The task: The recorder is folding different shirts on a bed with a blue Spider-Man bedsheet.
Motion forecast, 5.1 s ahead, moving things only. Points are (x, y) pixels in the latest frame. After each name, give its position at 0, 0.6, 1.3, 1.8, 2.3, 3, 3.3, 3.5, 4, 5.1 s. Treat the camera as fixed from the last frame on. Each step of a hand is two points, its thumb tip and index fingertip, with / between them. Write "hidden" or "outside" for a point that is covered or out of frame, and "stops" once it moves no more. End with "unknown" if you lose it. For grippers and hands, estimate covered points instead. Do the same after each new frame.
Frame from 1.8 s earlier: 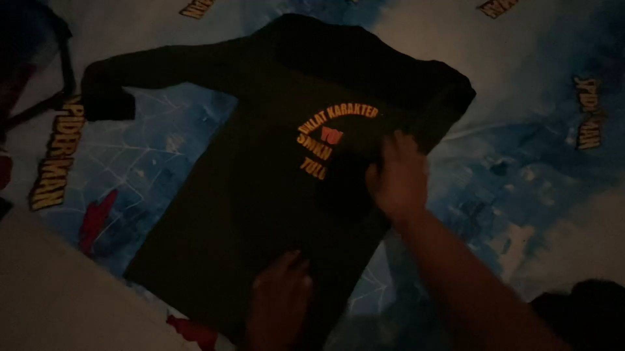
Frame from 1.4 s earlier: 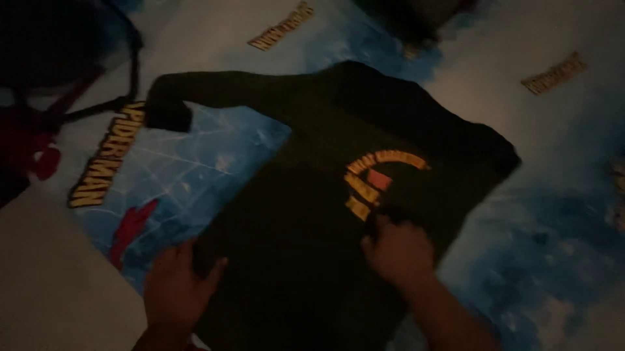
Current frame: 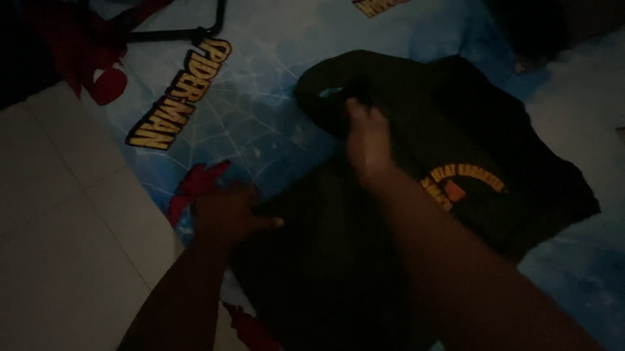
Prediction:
dark green long-sleeved shirt: (400, 210) (426, 244) (411, 257) (502, 322) (478, 293) (450, 268) (450, 296) (441, 301) (441, 319) outside
left hand: (270, 204)/(251, 199) (268, 242)/(262, 236) (256, 338)/(260, 327) (323, 346)/(313, 330) (365, 322)/(356, 312) (343, 269)/(318, 243) (327, 293)/(313, 249) (315, 262)/(309, 258) (295, 333)/(284, 313) outside/(326, 332)
right hand: (351, 113)/(349, 103) outside unknown

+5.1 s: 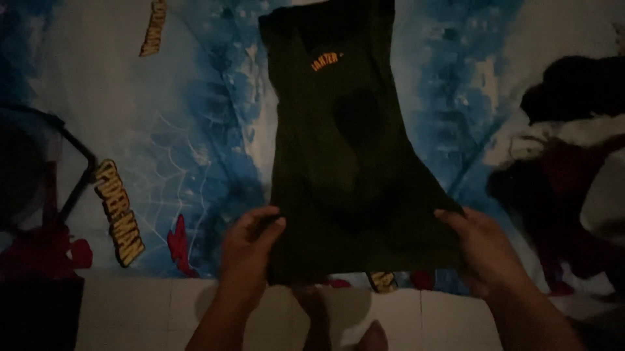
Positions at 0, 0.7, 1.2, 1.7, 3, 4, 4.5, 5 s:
dark green long-sleeved shirt: (344, 146) (319, 38) (321, 31) (324, 37) (319, 51) (295, 50) (289, 46) (293, 57)
left hand: (282, 216)/(277, 205) outside (300, 27)/(285, 1) (302, 47)/(287, 23) (288, 87)/(278, 106) (154, 31)/(185, 37) (258, 69)/(222, 60) (244, 84)/(230, 94)
right hand: (442, 209)/(435, 210) outside (345, 12)/outside (346, 30)/(354, 3) (354, 80)/(365, 88) (445, 12)/(414, 31) (334, 64)/(361, 59) (334, 64)/(343, 72)

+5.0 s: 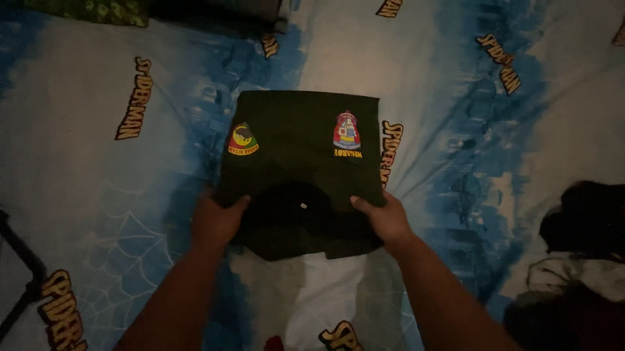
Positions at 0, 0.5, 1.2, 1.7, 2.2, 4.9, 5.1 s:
dark green long-sleeved shirt: (305, 173) (308, 176) (311, 184) (303, 204) (293, 211) (300, 225) (333, 211)
left hand: (245, 197)/(227, 200) (247, 209)/(235, 202) (243, 225)/(243, 227) (227, 250)/(228, 249) (223, 249)/(209, 250) (218, 248)/(225, 246) (237, 183)/(247, 189)
right hand: (353, 198)/(360, 194) (363, 199)/(363, 204) (369, 215)/(371, 215) (372, 232)/(367, 235) (366, 243)/(389, 239) unknown

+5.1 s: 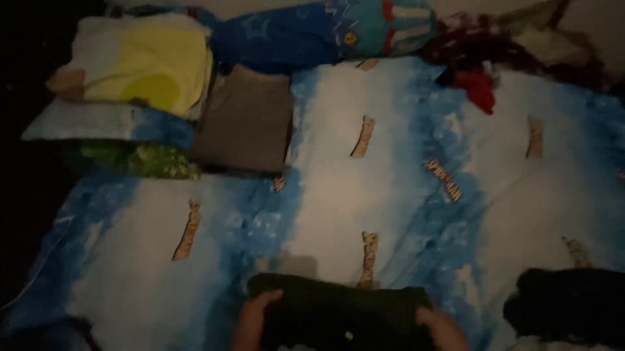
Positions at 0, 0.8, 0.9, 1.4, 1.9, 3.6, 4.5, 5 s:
dark green long-sleeved shirt: (344, 314) (361, 135) (355, 133) (354, 144) (361, 158) (361, 158) hidden hidden
left hand: (272, 295)/(278, 299) (313, 150)/(312, 147) (318, 157)/(311, 158) (320, 169)/(311, 170) (364, 261)/(356, 244) outside unknown

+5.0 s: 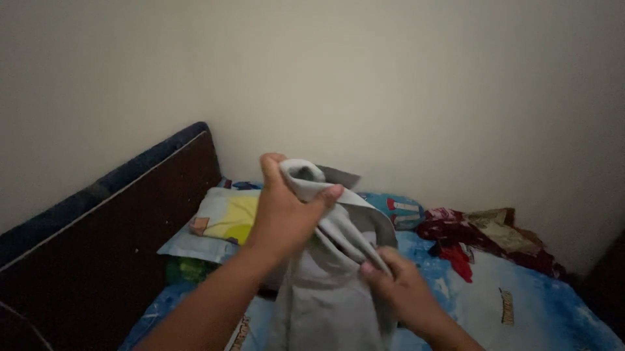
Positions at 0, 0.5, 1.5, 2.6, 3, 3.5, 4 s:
white short-sleeved collared shirt: (330, 278) (345, 270) (371, 268) (373, 273) (375, 269) (369, 264) (384, 271)
left hand: (343, 191)/(293, 160) (345, 283)/(319, 238) (275, 197)/(271, 157) (254, 172)/(247, 180) (244, 168)/(244, 170) (253, 159)/(244, 177) (245, 178)/(243, 164)
right hand: (365, 264)/(366, 266) (382, 246)/(366, 239) (499, 233)/(512, 198) (526, 210)/(519, 196) (540, 197)/(527, 199) (528, 198)/(543, 180) (589, 186)/(597, 181)

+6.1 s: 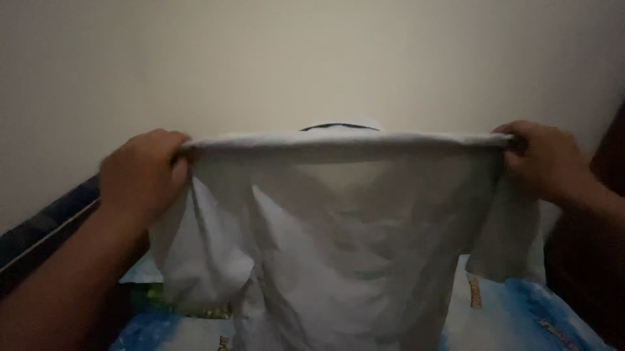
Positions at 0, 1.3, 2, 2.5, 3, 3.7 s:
white short-sleeved collared shirt: (352, 249) (337, 332) outside outside (299, 349) outside
left hand: (190, 157)/(185, 153) (112, 265)/(123, 251) outside outside (225, 297)/(220, 300) outside

